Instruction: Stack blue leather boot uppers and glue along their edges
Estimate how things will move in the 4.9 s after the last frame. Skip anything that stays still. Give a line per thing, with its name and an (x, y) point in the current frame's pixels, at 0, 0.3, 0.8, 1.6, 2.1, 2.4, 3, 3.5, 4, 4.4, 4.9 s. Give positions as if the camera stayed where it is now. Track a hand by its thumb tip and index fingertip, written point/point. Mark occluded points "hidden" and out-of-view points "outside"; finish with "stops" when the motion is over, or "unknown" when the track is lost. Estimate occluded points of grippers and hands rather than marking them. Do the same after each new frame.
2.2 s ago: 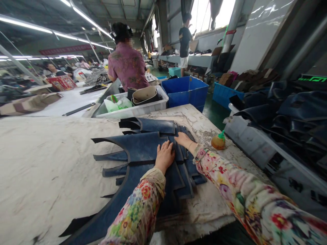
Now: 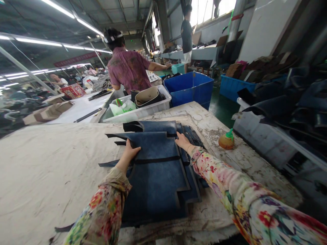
glue bottle with green nozzle: (227, 141) (227, 141) (227, 141) (227, 141) (227, 141) (227, 141) (235, 146) (233, 139) (209, 132) (198, 135) (195, 135)
left hand: (140, 147)/(130, 137) (137, 147)/(128, 139) (135, 145)/(121, 133) (170, 153)/(167, 145) unknown
right hand: (176, 140)/(177, 133) (176, 140)/(176, 132) (175, 139)/(175, 132) (181, 146)/(176, 139) (236, 149)/(243, 144) (223, 147)/(233, 139) (233, 150)/(239, 142) (239, 134)/(238, 130) (208, 130)/(210, 121) (197, 135)/(198, 125) (193, 136)/(195, 127)

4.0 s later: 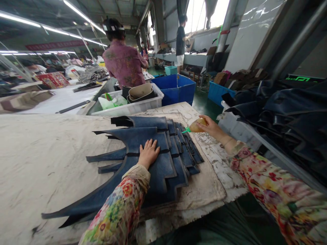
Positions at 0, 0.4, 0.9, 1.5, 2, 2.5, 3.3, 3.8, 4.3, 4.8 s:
glue bottle with green nozzle: (197, 126) (188, 128) (185, 129) (185, 132) (186, 132) (191, 142) (195, 152) (203, 163) (206, 172) (209, 180)
right hand: (197, 124)/(198, 117) (187, 130)/(188, 121) (184, 130)/(185, 123) (185, 131)/(186, 125) (186, 132)/(187, 126) (191, 140)/(190, 135) (195, 150)/(191, 142) (205, 162)/(200, 153) (210, 172)/(204, 161) (212, 187)/(208, 170)

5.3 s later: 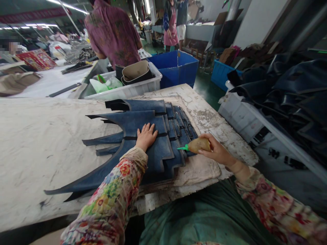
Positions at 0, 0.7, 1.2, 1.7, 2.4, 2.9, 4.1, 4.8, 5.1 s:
glue bottle with green nozzle: (198, 146) (193, 135) (189, 129) (183, 118) (184, 125) (179, 114) (179, 110) (177, 103) (175, 100)
right hand: (199, 151)/(199, 138) (193, 141)/(195, 129) (188, 133)/(189, 122) (182, 121)/(184, 112) (183, 129)/(184, 118) (177, 118)/(180, 108) (178, 113)/(180, 104) (175, 106)/(179, 98) (173, 101)/(176, 94)

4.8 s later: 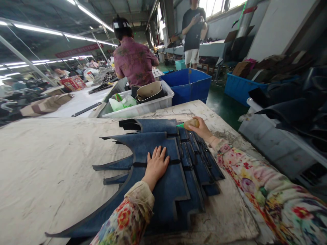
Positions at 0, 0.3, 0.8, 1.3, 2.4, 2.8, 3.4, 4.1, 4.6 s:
glue bottle with green nozzle: (191, 125) (189, 120) (187, 116) (186, 117) (190, 126) (192, 131) (194, 140) (194, 143) (189, 135)
right hand: (189, 127)/(193, 119) (187, 121)/(190, 114) (185, 116)/(188, 109) (184, 114)/(187, 109) (190, 124)/(191, 119) (192, 130)/(193, 124) (195, 140)/(193, 132) (196, 144)/(195, 135) (189, 138)/(188, 128)

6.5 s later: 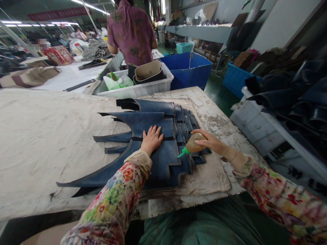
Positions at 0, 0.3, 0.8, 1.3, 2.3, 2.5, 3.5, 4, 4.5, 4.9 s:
glue bottle with green nozzle: (195, 143) (198, 147) (197, 150) (195, 144) (187, 125) (185, 120) (228, 133) stops
right hand: (196, 141)/(191, 134) (199, 146)/(194, 138) (198, 150)/(194, 140) (196, 144)/(193, 134) (187, 127)/(187, 118) (185, 122)/(186, 114) (233, 128)/(220, 133) (225, 136)/(232, 129) (228, 159)/(225, 156) (227, 162)/(224, 161)

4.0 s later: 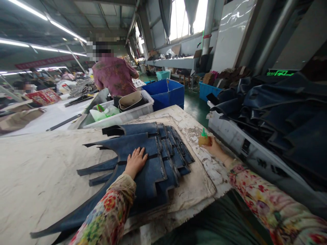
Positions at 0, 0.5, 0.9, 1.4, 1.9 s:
right hand: (202, 143)/(206, 136) (209, 164)/(207, 162) (207, 167)/(206, 167) stops

